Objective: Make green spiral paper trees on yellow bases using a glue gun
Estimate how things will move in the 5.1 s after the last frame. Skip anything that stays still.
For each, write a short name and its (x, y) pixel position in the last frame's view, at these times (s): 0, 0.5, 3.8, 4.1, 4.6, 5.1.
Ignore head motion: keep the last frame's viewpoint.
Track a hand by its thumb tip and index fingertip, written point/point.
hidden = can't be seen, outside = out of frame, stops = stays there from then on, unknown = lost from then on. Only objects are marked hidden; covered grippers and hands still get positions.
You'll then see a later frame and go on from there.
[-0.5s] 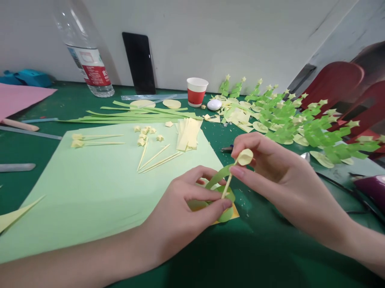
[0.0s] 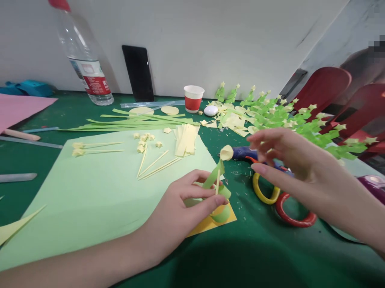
green spiral paper tree on a star-topped yellow stick: (218, 182) (219, 179) (215, 176) stops
blue hot glue gun: (253, 155) (259, 157) (262, 163) stops
left hand: (227, 197)/(235, 211) (224, 191)/(238, 209) (225, 192)/(230, 214) (228, 195)/(235, 213) (226, 196)/(231, 218) (230, 204)/(233, 217)
right hand: (250, 166)/(246, 151) (260, 167)/(271, 171) (263, 174)/(269, 167) (242, 161)/(231, 157) (229, 184)/(223, 187) (223, 191)/(224, 198)

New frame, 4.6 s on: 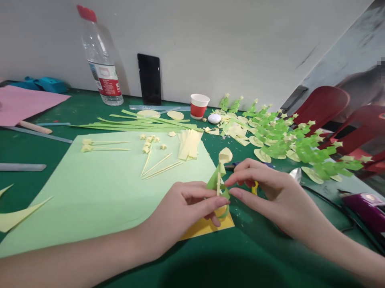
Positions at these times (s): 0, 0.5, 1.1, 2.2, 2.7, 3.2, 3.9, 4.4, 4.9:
green spiral paper tree on a star-topped yellow stick: (219, 182) (218, 180) (216, 178) (229, 170) (226, 171) (223, 171) (227, 172) stops
left hand: (226, 200)/(230, 221) (230, 208)/(232, 221) (233, 213)/(235, 220) (227, 203)/(208, 160) (228, 203)/(230, 214) (228, 205)/(230, 215) (229, 204)/(230, 217) (230, 203)/(233, 218) (230, 205)/(236, 224)
right hand: (230, 188)/(224, 192) (224, 195)/(225, 201) (226, 196)/(229, 202) (222, 194)/(227, 196) (221, 198)/(225, 199) (227, 194)/(231, 206) (238, 188)/(239, 189) (237, 186)/(240, 196) (231, 190)/(240, 193)

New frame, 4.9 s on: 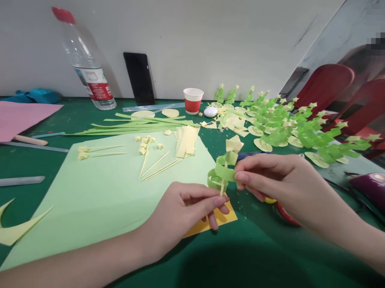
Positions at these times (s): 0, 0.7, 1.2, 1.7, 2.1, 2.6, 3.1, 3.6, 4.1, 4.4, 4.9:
green spiral paper tree on a star-topped yellow stick: (224, 169) (227, 171) (229, 173) (230, 175) (231, 174) (233, 175) (232, 173) (233, 172) (235, 173) (240, 169) (247, 166)
left hand: (229, 200)/(235, 219) (229, 205)/(237, 224) (229, 211)/(237, 232) (229, 212)/(234, 235) (228, 210)/(235, 230) (230, 212)/(235, 233) (229, 208)/(236, 225) (228, 207)/(236, 227) (231, 209)/(238, 228) (232, 205)/(227, 213) (211, 184)/(221, 186)
right hand: (227, 185)/(236, 187) (224, 181)/(232, 185) (230, 178)/(233, 163) (232, 182)/(235, 163) (230, 184)/(239, 166) (234, 185)/(240, 171) (235, 181)/(242, 167) (235, 174)/(245, 166) (244, 164)/(251, 170) (251, 160)/(258, 170) (257, 153)/(261, 166)

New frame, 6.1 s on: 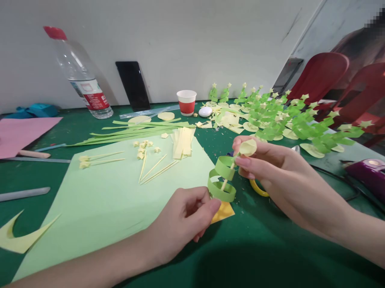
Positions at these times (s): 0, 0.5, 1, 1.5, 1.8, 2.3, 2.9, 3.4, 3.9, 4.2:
green spiral paper tree on a star-topped yellow stick: (226, 171) (227, 170) (224, 173) (223, 174) (221, 173) (220, 173) (219, 172) (213, 166) (205, 161) (201, 160)
blue hot glue gun: (251, 152) (251, 152) (251, 152) (251, 152) (251, 152) (251, 152) (251, 152) (251, 152) (263, 155) (268, 146)
left hand: (220, 198)/(201, 223) (190, 173)/(198, 176) (226, 201)/(220, 224) (221, 201)/(223, 231) (220, 199)/(221, 231) (220, 200)/(215, 232) (217, 201)/(215, 232) (213, 192)/(215, 222) (208, 185)/(210, 217) (206, 182)/(208, 214)
right hand: (230, 162)/(236, 167) (230, 160)/(239, 166) (230, 162)/(238, 168) (229, 162)/(239, 167) (228, 162)/(241, 164) (222, 173)/(227, 162) (228, 161)/(229, 163) (274, 149)/(290, 175) (265, 163)/(273, 162) (265, 172)/(274, 156)

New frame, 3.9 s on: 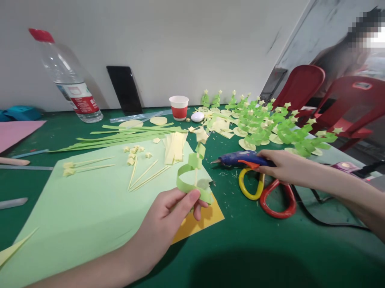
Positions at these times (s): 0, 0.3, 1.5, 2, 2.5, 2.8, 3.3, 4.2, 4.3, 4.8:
green spiral paper tree on a star-topped yellow stick: (196, 166) (191, 166) (195, 166) (194, 166) (193, 166) (193, 165) (193, 166) (188, 166) (189, 166) (201, 169)
blue hot glue gun: (250, 161) (261, 153) (252, 159) (252, 159) (254, 159) (252, 161) (249, 163) (235, 164) stops
left hand: (198, 191)/(200, 223) (196, 187)/(197, 220) (200, 192)/(197, 226) (201, 191)/(197, 224) (201, 192)/(197, 225) (201, 193)/(196, 226) (199, 190)/(195, 227) (201, 196)/(206, 215) (200, 198)/(204, 221) (201, 199)/(210, 224)
right hand: (253, 167)/(260, 167) (252, 177)/(260, 161) (242, 185)/(264, 187) (245, 186)/(264, 184) (245, 188)/(266, 187) (249, 182)/(282, 195) (249, 168)/(262, 166) (204, 193)/(207, 202) (206, 190)/(209, 201) (210, 190)/(218, 205)

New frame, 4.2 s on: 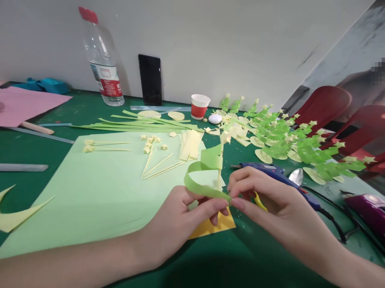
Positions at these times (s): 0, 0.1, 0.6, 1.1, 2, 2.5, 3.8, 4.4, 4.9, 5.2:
green spiral paper tree on a star-topped yellow stick: (212, 165) (214, 165) (227, 170) (230, 172) (233, 173) (235, 176) (237, 181) (236, 181) (233, 173) (230, 169)
left hand: (224, 198)/(225, 219) (222, 200)/(224, 225) (222, 202)/(230, 230) (228, 204)/(230, 237) (229, 210)/(232, 241) (230, 212)/(228, 241) (232, 217)/(239, 243) (231, 215)/(239, 242) (227, 206)/(232, 234) (225, 203)/(230, 231)
right hand: (229, 196)/(231, 205) (232, 193)/(234, 205) (238, 194)/(245, 210) (235, 192)/(240, 206) (235, 189)/(240, 193) (228, 194)/(233, 177) (232, 197)/(233, 175) (228, 203)/(229, 175) (237, 189)/(242, 159) (239, 188)/(241, 197)

